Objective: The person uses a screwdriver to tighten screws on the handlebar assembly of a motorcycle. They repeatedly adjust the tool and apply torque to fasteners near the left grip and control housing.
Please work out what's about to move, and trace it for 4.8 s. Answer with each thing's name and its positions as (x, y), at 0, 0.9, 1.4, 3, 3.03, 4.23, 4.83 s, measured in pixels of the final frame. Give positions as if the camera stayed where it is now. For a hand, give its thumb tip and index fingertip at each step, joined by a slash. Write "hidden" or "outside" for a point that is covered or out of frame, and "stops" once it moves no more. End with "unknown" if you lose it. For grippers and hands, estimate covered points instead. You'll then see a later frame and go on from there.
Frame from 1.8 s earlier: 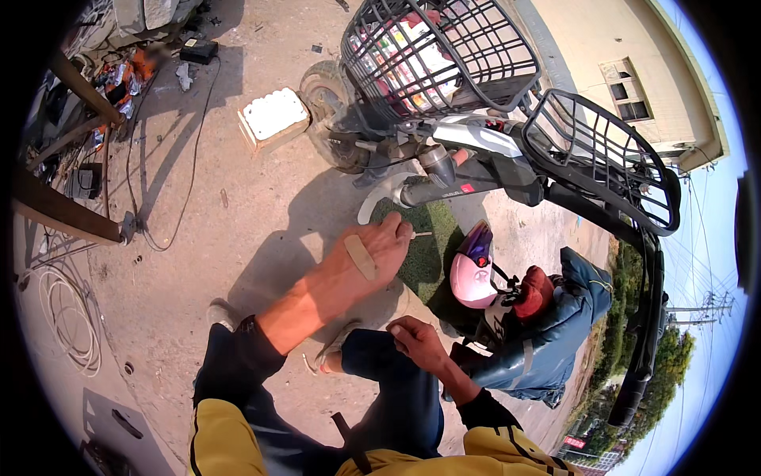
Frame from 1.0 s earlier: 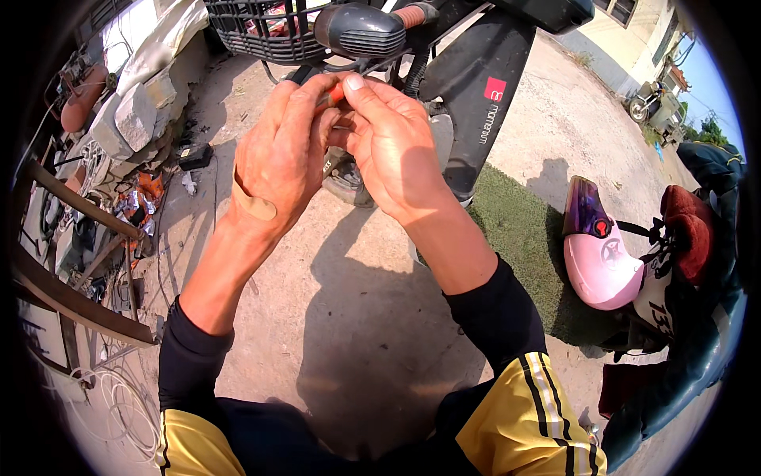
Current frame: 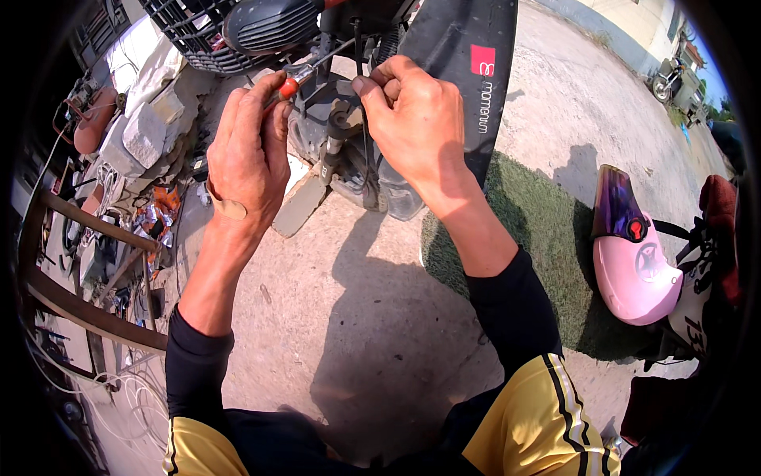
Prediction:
red-handled screwdriver: (296, 81) (306, 85) (304, 76) hidden hidden hidden (301, 116)
left hand: (283, 104)/(279, 76) (289, 117)/(297, 80) (302, 96)/(290, 69) (319, 127)/(302, 102) (321, 125)/(303, 100) (345, 109)/(330, 96) (302, 119)/(308, 111)
right hand: (368, 82)/(382, 86) (366, 85)/(377, 84) (355, 97)/(368, 94) (398, 65)/(404, 9) (397, 64)/(404, 9) (398, 66)/(406, 9) (400, 68)/(407, 14)

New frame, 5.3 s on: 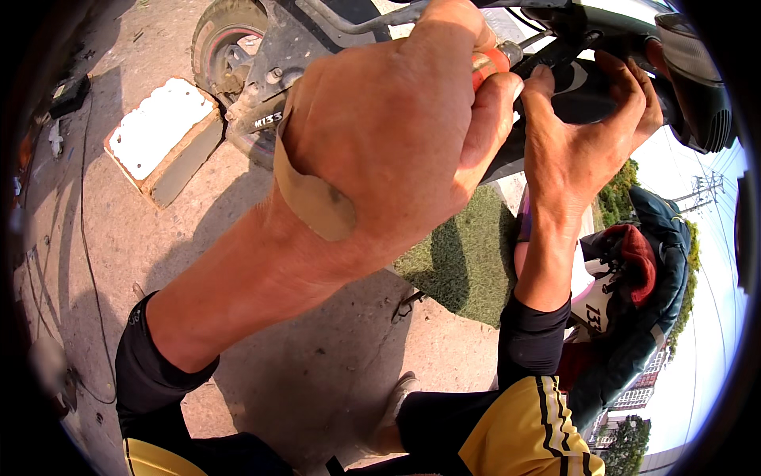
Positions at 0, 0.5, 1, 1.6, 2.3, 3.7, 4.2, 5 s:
red-handled screwdriver: (501, 58) (529, 54) (559, 43) (483, 38) (473, 16) (513, 45) hidden hidden
left hand: (502, 85)/(488, 55) (528, 88)/(517, 52) (558, 63)/(549, 25) (476, 38)/(442, 42) (462, 34)/(410, 0) (508, 65)/(500, 41) (517, 90)/(503, 59) (541, 104)/(523, 66)
right hand: (545, 72)/(601, 57) (537, 68)/(598, 53) (543, 75)/(615, 70) (516, 86)/(433, 77) (518, 72)/(465, 43) (534, 53)/(644, 90) (525, 60)/(639, 69) (522, 62)/(643, 76)

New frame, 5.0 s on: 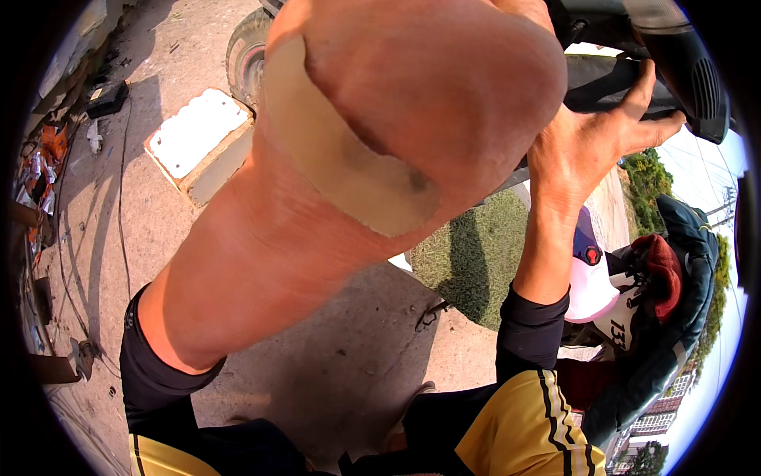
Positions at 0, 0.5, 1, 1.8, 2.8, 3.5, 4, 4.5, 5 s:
left hand: (519, 96)/(497, 62) (535, 87)/(508, 54) (514, 70)/(477, 46) (518, 90)/(508, 119) (509, 17)/(499, 36) (540, 35)/(511, 9) (545, 18)/(520, 43) (483, 70)/(470, 55) (549, 93)/(535, 86)

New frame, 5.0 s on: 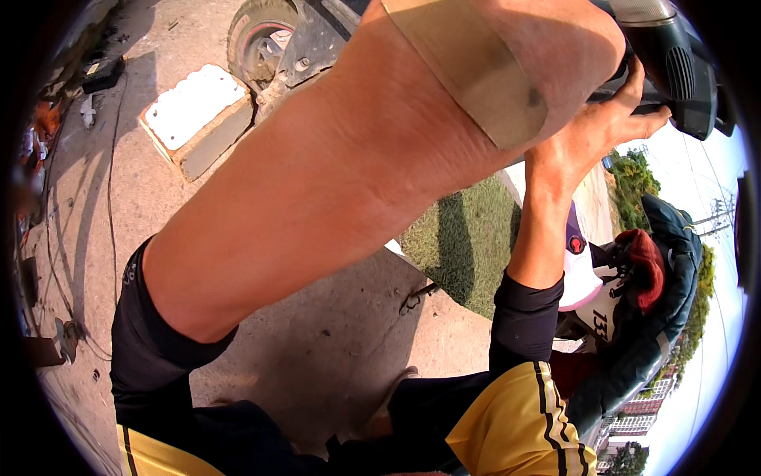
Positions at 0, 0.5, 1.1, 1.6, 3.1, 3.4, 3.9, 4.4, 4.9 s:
red-handled screwdriver: hidden hidden hidden (530, 36) (536, 107) (531, 115) (538, 88) (544, 90) (557, 66)
left hand: (541, 78)/(529, 72) (530, 65)/(514, 52) (544, 58)/(520, 46) (534, 77)/(515, 71) outside outside outside outside outside/(509, 20)
right hand: (525, 67)/(635, 60) (522, 51)/(635, 52) (526, 55)/(635, 59) (521, 50)/(632, 52) (541, 105)/(510, 95) (544, 87)/(534, 85) (541, 89)/(514, 80) (551, 91)/(522, 75) (557, 67)/(538, 50)

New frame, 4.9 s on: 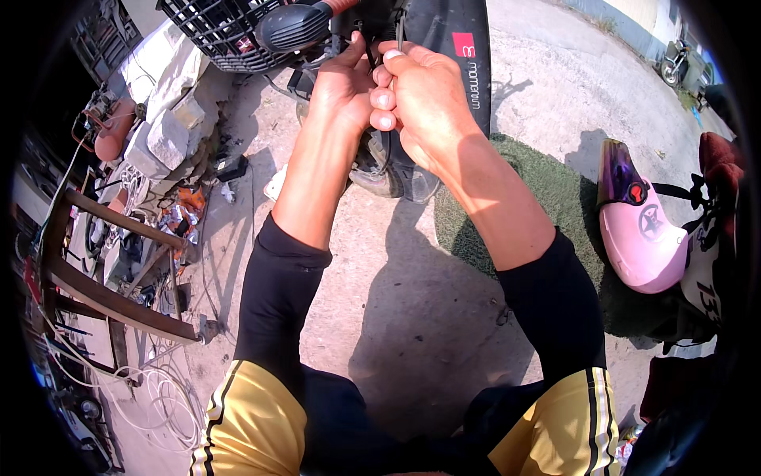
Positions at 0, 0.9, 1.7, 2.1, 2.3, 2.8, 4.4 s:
red-handled screwdriver: (400, 50) (380, 77) (408, 102) (376, 133) (348, 131) (350, 92) hidden
left hand: (353, 33)/(383, 43) (355, 37)/(377, 46) (377, 80)/(381, 73) (368, 94)/(374, 75) (356, 93)/(364, 77) (315, 102)/(327, 90) (359, 87)/(332, 87)
right hand: (391, 54)/(379, 56) (372, 83)/(360, 82) (399, 81)/(387, 86) (372, 114)/(365, 121) (345, 107)/(341, 115) (350, 70)/(340, 81) (370, 52)/(348, 58)

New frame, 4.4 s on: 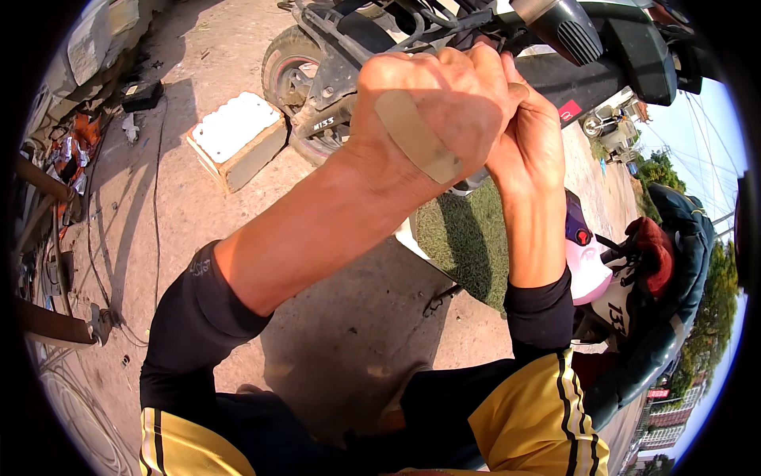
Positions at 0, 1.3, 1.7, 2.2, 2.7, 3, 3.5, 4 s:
red-handled screwdriver: hidden hidden (496, 48) (493, 51) (489, 52) (494, 69) (495, 48) (492, 49)
left hand: (495, 87)/(468, 65) (478, 105)/(463, 102) (487, 97)/(463, 83) (486, 97)/(458, 83) (493, 104)/(460, 99) (464, 109)/(440, 109) (477, 104)/(435, 86) (471, 105)/(444, 100)
right hand: (510, 58)/(483, 42) (525, 61)/(496, 42) (515, 62)/(484, 57) (512, 60)/(483, 53) (524, 63)/(485, 53) (525, 59)/(485, 54) (523, 52)/(490, 45) (518, 58)/(483, 52)

